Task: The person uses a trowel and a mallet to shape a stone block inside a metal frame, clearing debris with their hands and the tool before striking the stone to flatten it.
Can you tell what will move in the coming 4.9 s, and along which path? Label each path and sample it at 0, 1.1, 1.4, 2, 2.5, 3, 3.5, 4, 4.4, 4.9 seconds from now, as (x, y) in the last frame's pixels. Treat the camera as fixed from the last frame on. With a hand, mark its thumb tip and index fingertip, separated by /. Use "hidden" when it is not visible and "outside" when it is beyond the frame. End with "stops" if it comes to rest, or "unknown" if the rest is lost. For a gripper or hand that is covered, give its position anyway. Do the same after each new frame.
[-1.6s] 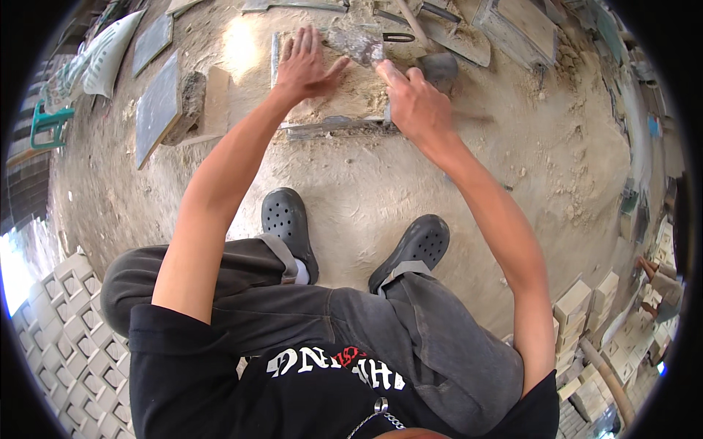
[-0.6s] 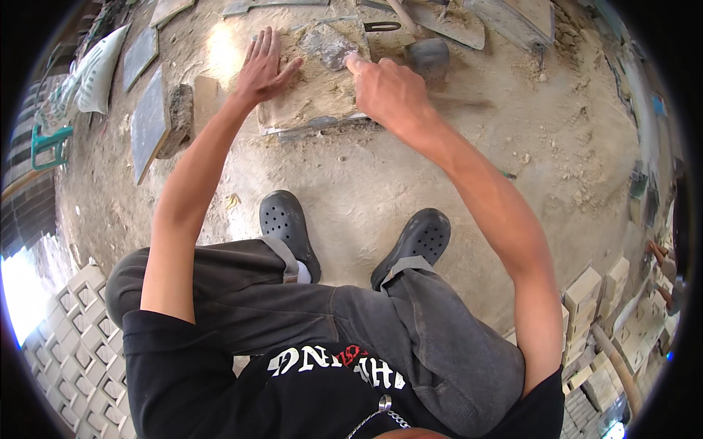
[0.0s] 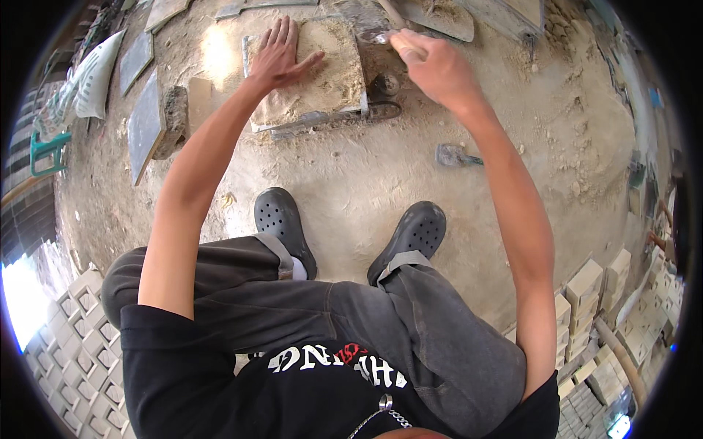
metal trowel with wooden handle: (373, 31) (582, 162) (574, 155) (376, 70) (339, 47) (517, 133) (518, 128) (482, 122) stops
rubber mallet with wooden handle: (402, 26) (402, 26) (402, 26) (402, 26) (402, 26) (402, 26) (402, 26) (402, 26) (418, 35) (454, 73)
left hand: (321, 56)/(291, 19) (344, 57)/(325, 18) (341, 85)/(333, 37) (285, 41)/(285, 12) (321, 79)/(316, 35) (326, 94)/(322, 47) (332, 96)/(314, 45) (369, 70)/(334, 28) (370, 80)/(336, 35) (333, 101)/(300, 49)
right hand: (407, 51)/(407, 34) (576, 165)/(571, 168) (571, 167)/(571, 168) (442, 124)/(447, 100) (426, 110)/(427, 81) (518, 155)/(528, 158) (509, 146)/(523, 143) (419, 29)/(406, 18) (414, 23)/(415, 20) (482, 92)/(485, 94)

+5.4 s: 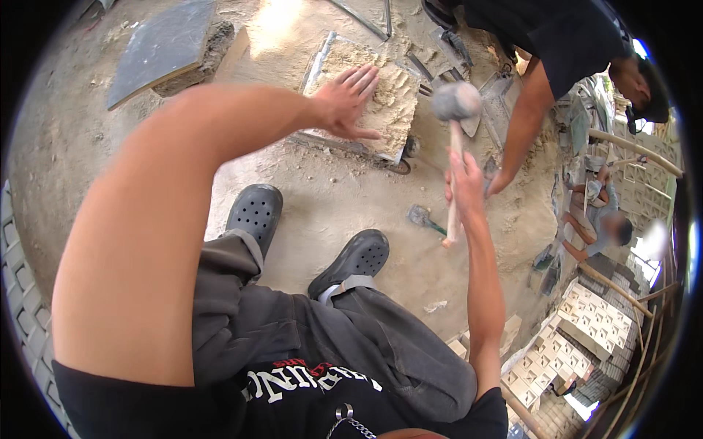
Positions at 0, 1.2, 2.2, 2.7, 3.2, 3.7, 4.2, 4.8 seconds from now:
rubber mallet with wooden handle: (456, 123) (368, 84) (355, 86) (353, 66) (359, 45) (389, 52) (414, 70) (448, 84)
left hand: (375, 132)/(376, 75) (338, 121)/(323, 47) (332, 128)/(308, 52) (345, 111)/(318, 40) (346, 104)/(317, 39) (351, 92)/(330, 28) (369, 100)/(366, 44) (402, 109)/(404, 58)
right hand: (451, 154)/(446, 152) (381, 114)/(384, 120) (369, 105)/(373, 120) (364, 83)/(373, 94) (367, 62)/(375, 80) (387, 74)/(388, 93) (409, 92)/(409, 108) (436, 104)/(429, 121)

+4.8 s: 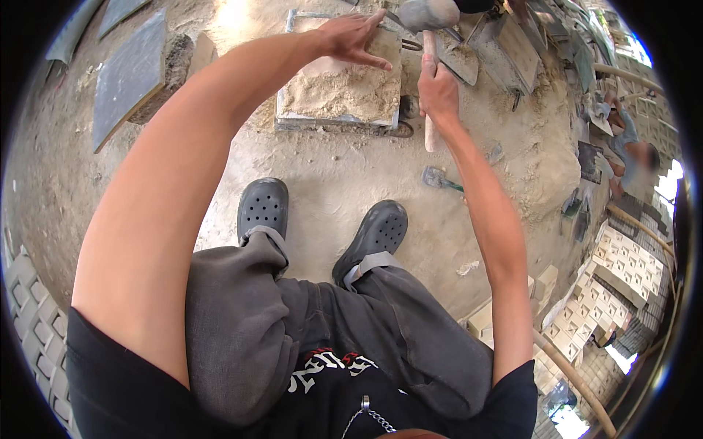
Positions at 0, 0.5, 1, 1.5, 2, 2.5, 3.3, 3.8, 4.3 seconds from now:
rubber mallet with wooden handle: (428, 33) (429, 64) (407, 100) (426, 110) (421, 118) (406, 117) (342, 105) (326, 99) (318, 90)
left hand: (388, 70)/(377, 17) (401, 27)/(395, 11) (390, 27)/(391, 17) (347, 122)/(363, 60) unknown
right hand: (422, 56)/(421, 77) (429, 92)/(430, 114) (412, 124)/(417, 144) (416, 143)/(423, 164) (414, 145)/(420, 164) (397, 145)/(404, 161) (359, 133)/(375, 147) (346, 130)/(365, 140) (339, 117)/(360, 132)

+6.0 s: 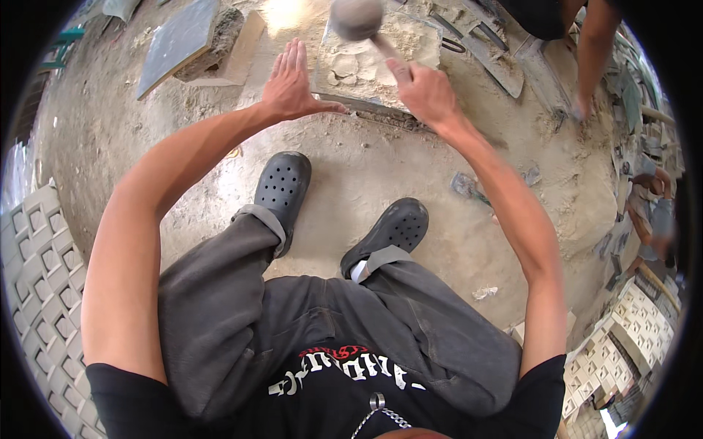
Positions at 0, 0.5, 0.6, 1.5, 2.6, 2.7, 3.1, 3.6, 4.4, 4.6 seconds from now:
rubber mallet with wooden handle: (371, 35) (362, 33) (347, 62) (357, 79) (429, 60) (426, 76) (471, 70) (474, 94) (422, 52) (438, 38)
left hand: (341, 115)/(302, 43) (339, 120)/(304, 51) (337, 121)/(303, 53) (334, 115)/(315, 39) (378, 84)/(374, 19) unknown
right hand: (389, 67)/(407, 96) (372, 69)/(393, 98) (366, 73)/(388, 97) (375, 103)/(395, 123) (434, 91)/(444, 119) (433, 100)/(444, 126) (458, 97)/(463, 126) (462, 123)/(465, 148) (429, 74)/(441, 104) (439, 66)/(447, 95)

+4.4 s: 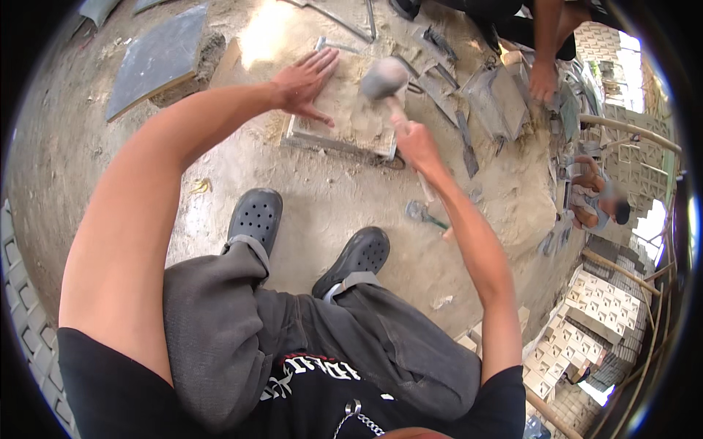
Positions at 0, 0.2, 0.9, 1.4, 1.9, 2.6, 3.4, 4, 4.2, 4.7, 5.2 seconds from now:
rubber mallet with wooden handle: (390, 95) (404, 82) (420, 94) (410, 93) (421, 88) (371, 72) (402, 71) (475, 219) (476, 231) (474, 209) (465, 223)
right hand: (396, 117)/(402, 142) (405, 110)/(408, 134) (411, 116)/(410, 144) (404, 109)/(407, 132) (421, 96)/(409, 118) (369, 96)/(375, 122) (393, 91)/(401, 116) (448, 230)/(437, 246) (445, 239)/(435, 254) (447, 219)/(437, 227) (451, 229)/(458, 232)

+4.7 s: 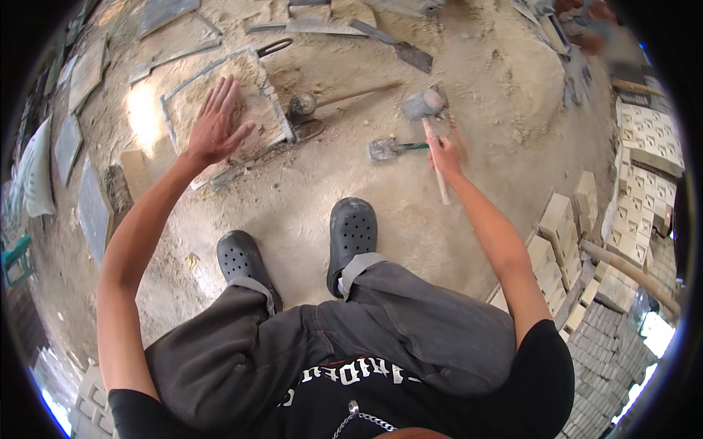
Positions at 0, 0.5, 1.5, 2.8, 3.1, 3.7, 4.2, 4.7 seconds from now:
metal trowel with wooden handle: (447, 119) (437, 100) (233, 178) (204, 135) (205, 111) (259, 90) (382, 95) (288, 62)
rubber mallet with wooden handle: (426, 120) (425, 143) stops
left hand: (257, 123)/(237, 76) (257, 187)/(249, 135) (212, 167)/(192, 102) (201, 155)/(172, 99) (200, 133)/(176, 85) (242, 99)/(212, 65) (251, 101)/(238, 59) (241, 72)/(217, 49)
right hand: (430, 134)/(427, 147) (450, 137)/(461, 136) (314, 153)/(321, 141) (254, 100)/(272, 86) (257, 83)/(274, 72) (319, 76)/(326, 82) (408, 117)/(417, 121) (337, 77)/(350, 70)

